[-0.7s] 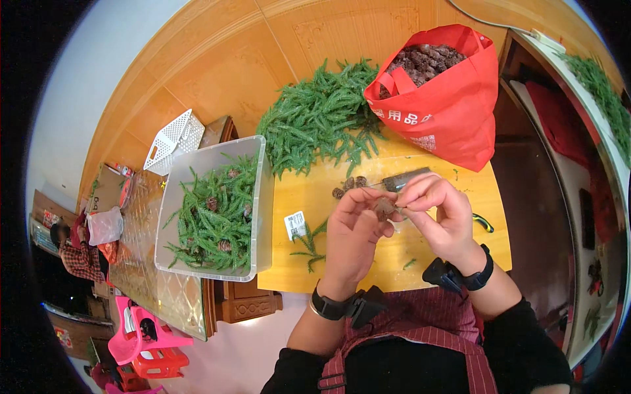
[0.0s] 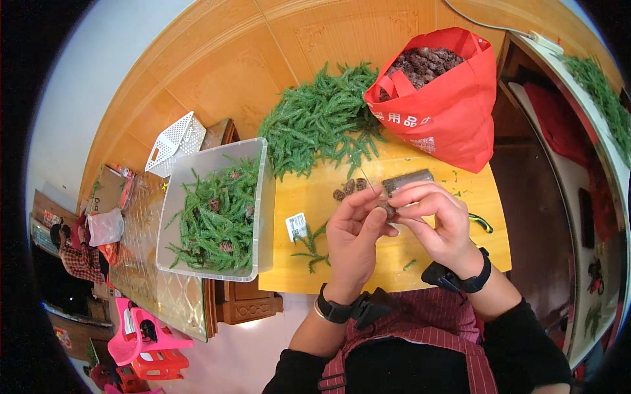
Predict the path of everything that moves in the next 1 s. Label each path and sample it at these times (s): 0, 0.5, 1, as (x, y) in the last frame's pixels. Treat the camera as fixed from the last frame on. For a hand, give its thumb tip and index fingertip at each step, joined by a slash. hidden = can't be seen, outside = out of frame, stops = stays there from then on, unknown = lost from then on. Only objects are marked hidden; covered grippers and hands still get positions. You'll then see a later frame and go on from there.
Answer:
left hand: (380, 211)/(375, 189) (379, 213)/(371, 196) (381, 215)/(375, 203)

